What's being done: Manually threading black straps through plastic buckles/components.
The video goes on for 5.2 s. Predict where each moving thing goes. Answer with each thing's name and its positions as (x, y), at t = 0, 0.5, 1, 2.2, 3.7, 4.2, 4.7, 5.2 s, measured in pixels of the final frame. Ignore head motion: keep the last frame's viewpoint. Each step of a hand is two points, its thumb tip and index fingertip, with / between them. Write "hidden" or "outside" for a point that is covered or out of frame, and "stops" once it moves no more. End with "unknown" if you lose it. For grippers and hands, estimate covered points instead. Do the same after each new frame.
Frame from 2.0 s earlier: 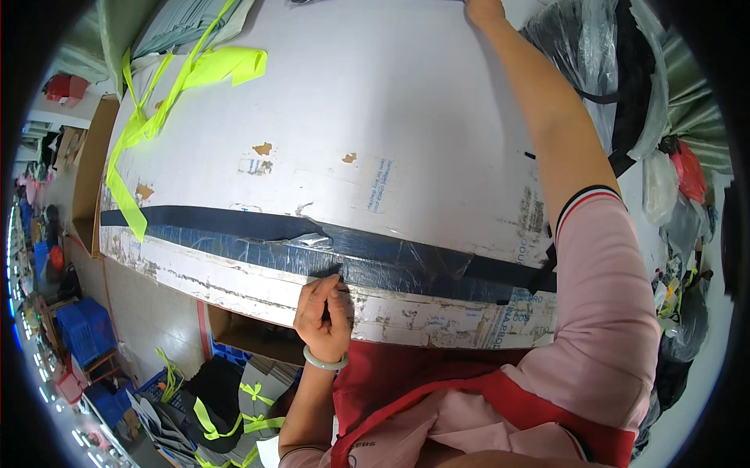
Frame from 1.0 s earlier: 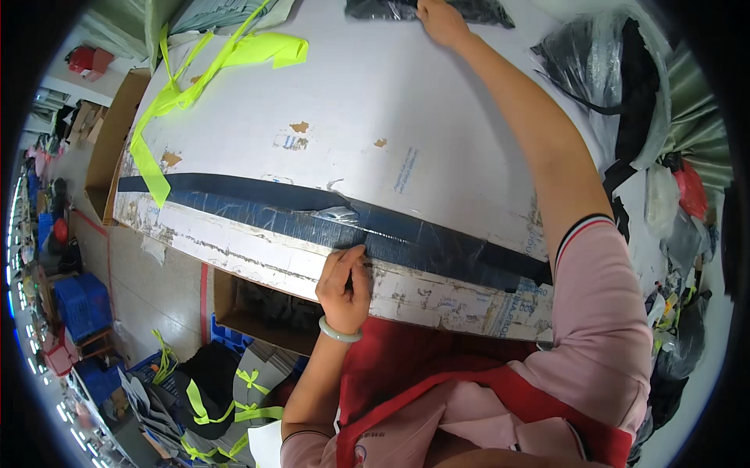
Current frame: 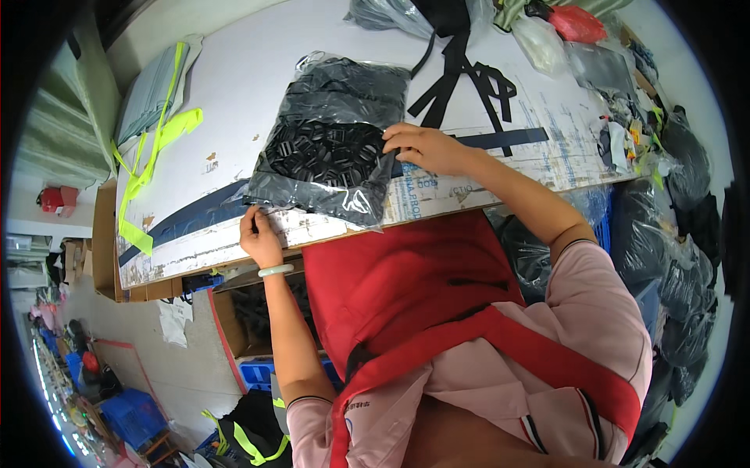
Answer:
bunch of black straps: (443, 14) (443, 14) (443, 14) outside (473, 146) stops
bunch of black straps: hidden hidden hidden hidden outside (425, 13) (422, 12) outside
black plastic buckle: (255, 226) (297, 270) (333, 282) (332, 275) stops
left hand: (257, 213)/(257, 206) (298, 265)/(292, 252) (328, 270)/(329, 262) (325, 259)/(331, 255) (321, 264)/(325, 258) (320, 263)/(327, 259) (320, 261)/(327, 259) (323, 258)/(328, 251)
right hand: (403, 155)/(392, 150) (457, 71)/(458, 51) (438, 6)/outside outside (467, 41)/(454, 3) (433, 30)/(417, 1) (434, 30)/(423, 6) outside

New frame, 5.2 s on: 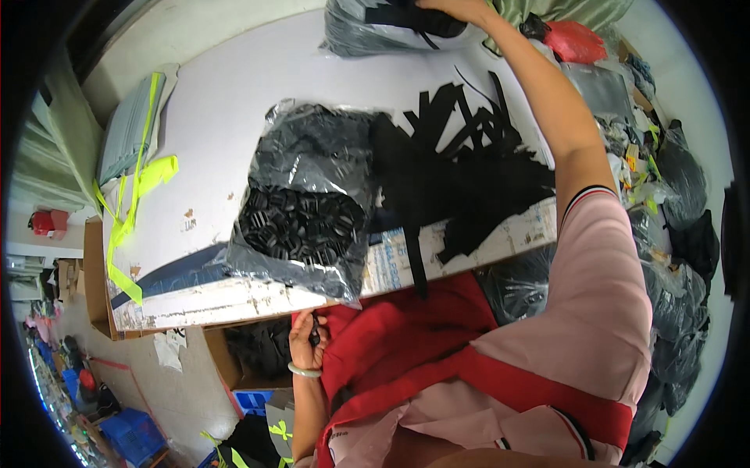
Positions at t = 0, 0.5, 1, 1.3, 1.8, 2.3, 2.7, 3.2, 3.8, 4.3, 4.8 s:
bunch of black straps: (416, 16) (437, 144) (466, 181) stops
black webbing strap: hidden hidden hidden (445, 252) (403, 303) (384, 325) (363, 338) (375, 349) (374, 350) (368, 347) (348, 346)
black plastic buckle: (314, 332) (312, 331) (310, 324) (312, 319) (371, 332) (361, 335) (340, 336) (346, 335) (346, 336) (345, 337) (351, 344)
left hand: (308, 315)/(312, 307) (305, 319)/(309, 308) (302, 318)/(306, 312) (313, 320)/(315, 315) (369, 337)/(375, 328) (362, 341)/(360, 337) (351, 342)/(359, 340) (351, 343)/(347, 337) (352, 346)/(349, 338) (351, 346)/(345, 339) (356, 351)/(350, 349)
right hand: (424, 6)/outside (439, 163)/(427, 127) (456, 214)/(455, 202) (446, 236)/(458, 228) (422, 316)/(429, 312) (386, 329)/(384, 327) (359, 339)/(354, 330) (367, 343)/(370, 345) (368, 345)/(371, 347) (362, 343)/(361, 342) (354, 341)/(348, 328)

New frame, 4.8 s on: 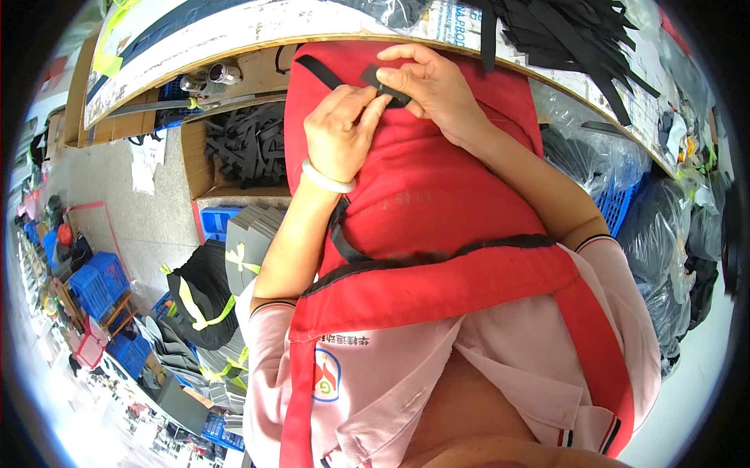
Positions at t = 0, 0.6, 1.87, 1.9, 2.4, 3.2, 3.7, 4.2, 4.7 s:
black webbing strap: hidden hidden hidden hidden (554, 32) (441, 95) (434, 99) stops
black plastic buckle: hidden hidden (223, 191) (233, 179) (327, 100) (378, 86) (363, 71) (354, 68) (354, 69)
left hand: (381, 99)/(374, 90) (359, 79)/(364, 76) (217, 188)/(217, 177) (227, 181)/(225, 168) (334, 103)/(335, 81) (390, 96)/(396, 85) (373, 77)/(386, 63) (358, 73)/(376, 63) (354, 74)/(373, 67)
right hand: (386, 75)/(380, 67) (394, 84)/(396, 89) (400, 86)/(398, 81) (423, 74)/(421, 69) (544, 25)/(549, 17) (412, 89)/(409, 75) (390, 101)/(391, 82) (386, 104)/(386, 87) (387, 104)/(390, 93)

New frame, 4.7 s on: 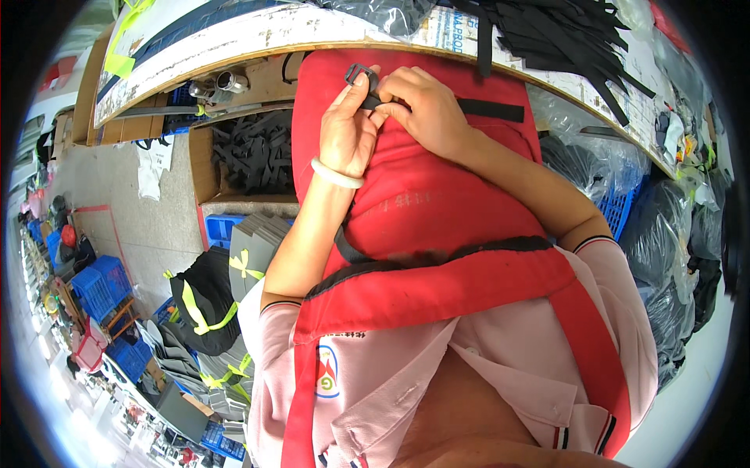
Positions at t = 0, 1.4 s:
black webbing strap: (436, 105) (415, 114)
left hand: (357, 79)/(375, 74) (375, 96)/(373, 84)
right hand: (389, 108)/(391, 97) (392, 75)/(382, 79)

